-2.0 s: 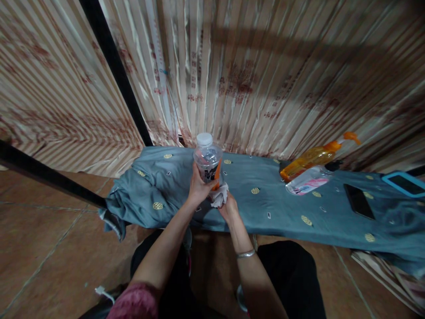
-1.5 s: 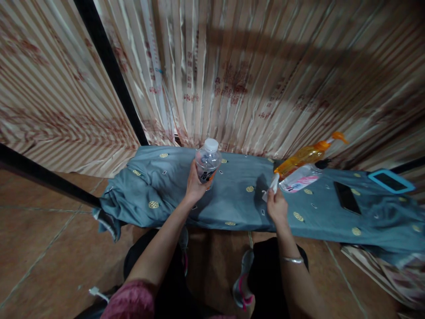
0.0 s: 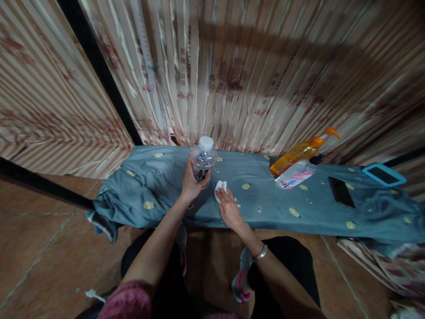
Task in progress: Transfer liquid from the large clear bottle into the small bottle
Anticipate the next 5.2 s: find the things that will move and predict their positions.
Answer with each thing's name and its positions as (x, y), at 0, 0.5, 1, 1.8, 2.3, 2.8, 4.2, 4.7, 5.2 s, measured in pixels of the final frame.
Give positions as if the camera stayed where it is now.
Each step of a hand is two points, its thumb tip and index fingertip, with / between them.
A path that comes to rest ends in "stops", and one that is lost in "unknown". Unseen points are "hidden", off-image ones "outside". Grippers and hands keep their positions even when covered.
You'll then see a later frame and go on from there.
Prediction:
white paper tissue: (220, 190) (260, 195) (229, 186) (229, 195) (227, 186) (231, 187) stops
black smartphone: (341, 192) (341, 192) (341, 192) (341, 192) (341, 192) (341, 192) (341, 192) (315, 220) (280, 258)
left hand: (208, 179)/(192, 156) (207, 180)/(191, 157) (208, 179)/(192, 156) (207, 179)/(192, 156) (208, 179)/(192, 156) (207, 180)/(192, 156) (208, 184)/(189, 159) (212, 184)/(182, 164) (231, 242)/(229, 225)
right hand: (214, 203)/(215, 192) (250, 207)/(252, 197) (218, 195)/(221, 186) (229, 188)/(229, 184) (229, 177)/(232, 172) (220, 188)/(222, 178) unknown

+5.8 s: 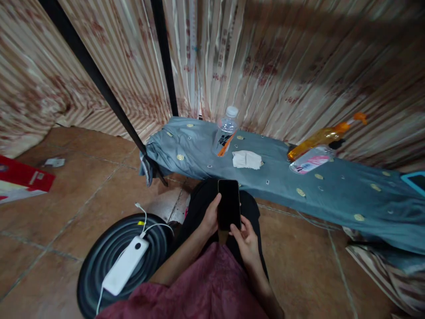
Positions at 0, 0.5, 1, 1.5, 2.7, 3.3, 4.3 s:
black smartphone: (229, 205) (239, 213) stops
left hand: (223, 192)/(236, 198) (230, 199)/(248, 207) (231, 197)/(248, 205) (229, 195)/(241, 204) (231, 197)/(245, 206) stops
right hand: (231, 224)/(233, 216) (236, 230)/(232, 227) (235, 230)/(232, 225) (239, 227)/(233, 223) stops

